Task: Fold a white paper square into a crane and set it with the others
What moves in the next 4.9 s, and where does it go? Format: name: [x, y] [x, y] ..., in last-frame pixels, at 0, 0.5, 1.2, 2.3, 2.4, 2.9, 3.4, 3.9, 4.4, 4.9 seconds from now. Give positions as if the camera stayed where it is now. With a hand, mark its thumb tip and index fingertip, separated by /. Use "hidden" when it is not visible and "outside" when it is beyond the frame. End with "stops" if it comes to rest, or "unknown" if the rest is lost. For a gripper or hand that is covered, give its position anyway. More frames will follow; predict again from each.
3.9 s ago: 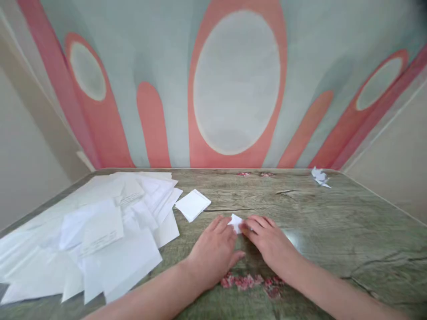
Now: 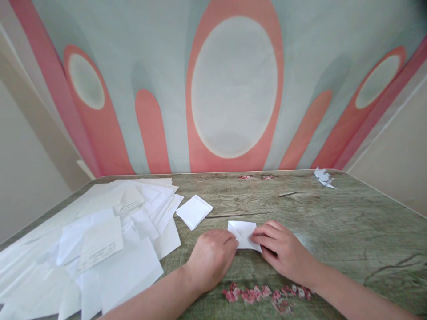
right hand: [262, 245]/[249, 242] [257, 245]/[252, 249] [253, 231]/[257, 237] [249, 228]/[253, 233] [249, 228]/[253, 232] [247, 226]/[242, 228] [246, 225]/[244, 230] [247, 227]/[244, 229] [247, 227]/[244, 229] [260, 235]/[245, 229]

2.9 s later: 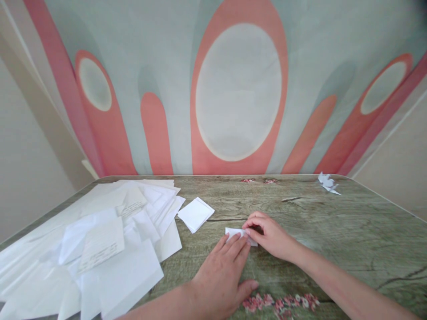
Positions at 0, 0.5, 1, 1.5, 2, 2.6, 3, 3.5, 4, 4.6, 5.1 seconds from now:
left hand: [259, 287]/[254, 246] [259, 287]/[254, 246] [256, 283]/[253, 244] [244, 269]/[246, 245] [247, 268]/[246, 244] [250, 269]/[246, 243] [250, 270]/[245, 244] [249, 269]/[245, 244] [251, 271]/[248, 244] [242, 265]/[234, 244] [232, 250]/[229, 247]
right hand: [249, 230]/[245, 232] [249, 230]/[246, 234] [249, 231]/[246, 234] [249, 232]/[246, 234] [263, 240]/[247, 234] [261, 256]/[244, 241] [254, 254]/[243, 243] [268, 248]/[259, 242] [255, 250]/[245, 241] [261, 248]/[253, 242] [270, 244]/[257, 242]

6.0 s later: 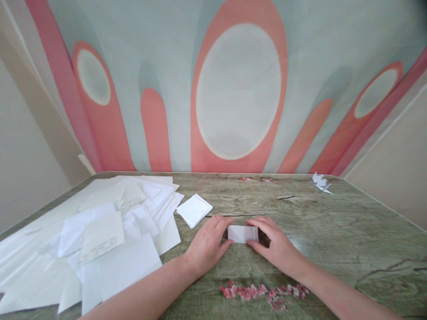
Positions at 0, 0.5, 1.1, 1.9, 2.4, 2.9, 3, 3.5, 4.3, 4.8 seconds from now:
left hand: [230, 242]/[236, 224] [231, 240]/[238, 228] [227, 240]/[235, 242] [233, 249]/[236, 250] [229, 249]/[235, 251] [231, 235]/[230, 238] [230, 233]/[231, 229] [247, 263]/[248, 246] [243, 260]/[245, 243] [237, 243]/[241, 229]
right hand: [252, 240]/[247, 225] [253, 242]/[250, 235] [251, 249]/[247, 234] [253, 264]/[245, 232] [260, 239]/[248, 238] [255, 236]/[259, 246] [254, 235]/[258, 244] [253, 235]/[256, 234] [253, 238]/[253, 231] [249, 237]/[253, 239]

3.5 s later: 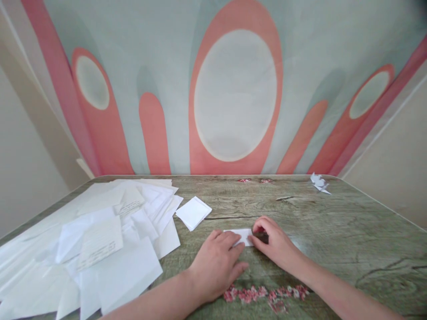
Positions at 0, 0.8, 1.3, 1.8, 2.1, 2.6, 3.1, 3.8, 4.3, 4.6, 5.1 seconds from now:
left hand: [247, 265]/[247, 248] [242, 263]/[244, 245] [236, 245]/[241, 231] [235, 246]/[237, 229] [232, 238]/[237, 229] [233, 236]/[236, 228] [255, 279]/[250, 245] [259, 300]/[251, 249] [258, 295]/[251, 249] [236, 257]/[236, 232] [232, 239]/[234, 218]
right hand: [253, 236]/[255, 236] [253, 240]/[252, 233] [249, 238]/[253, 241] [248, 243]/[251, 249] [249, 236]/[250, 242] [250, 238]/[251, 242] [250, 238]/[247, 238] [253, 239]/[243, 234] [252, 241]/[247, 237] [249, 249]/[248, 240] [250, 236]/[253, 247]

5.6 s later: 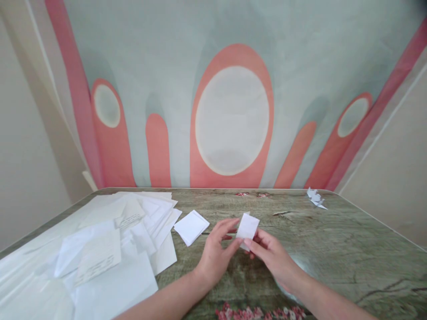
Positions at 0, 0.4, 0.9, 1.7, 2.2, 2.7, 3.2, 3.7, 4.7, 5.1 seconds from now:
white origami paper square: [247, 230] [243, 239] [246, 243] [244, 247] [243, 246] [242, 246] [247, 253] [247, 252] [243, 251] [241, 250]
left hand: [240, 240]/[241, 221] [238, 245]/[243, 230] [242, 250]/[247, 235] [243, 250]/[247, 238] [242, 250]/[243, 237] [242, 248]/[241, 239] [245, 252]/[245, 243] [253, 285]/[249, 242] [238, 256]/[245, 238] [238, 252]/[251, 243]
right hand: [247, 241]/[241, 236] [245, 248]/[240, 248] [247, 246]/[243, 237] [250, 250]/[246, 240] [249, 251]/[245, 236] [255, 247]/[246, 239] [255, 249]/[247, 246] [258, 251]/[248, 246] [256, 253]/[241, 245] [256, 254]/[241, 244]

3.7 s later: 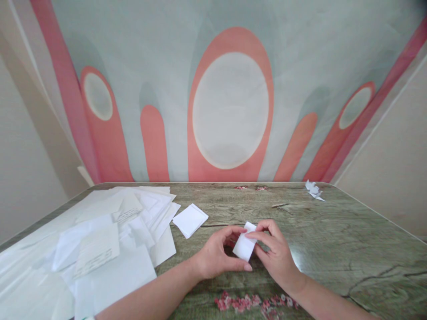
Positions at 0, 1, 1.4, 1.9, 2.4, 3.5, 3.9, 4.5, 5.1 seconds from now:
left hand: [251, 274]/[247, 234] [236, 247]/[243, 230] [236, 244]/[249, 234] [238, 244]/[248, 229] [246, 248]/[248, 231] [242, 242]/[242, 230] [241, 241]/[242, 234] [242, 241]/[243, 239] [247, 255]/[249, 234]
right hand: [256, 242]/[246, 238] [254, 244]/[239, 236] [254, 245]/[240, 235] [254, 244]/[240, 235] [253, 242]/[243, 234] [254, 241]/[246, 233] [252, 246]/[244, 238] [253, 239]/[249, 232] [252, 235]/[253, 229]

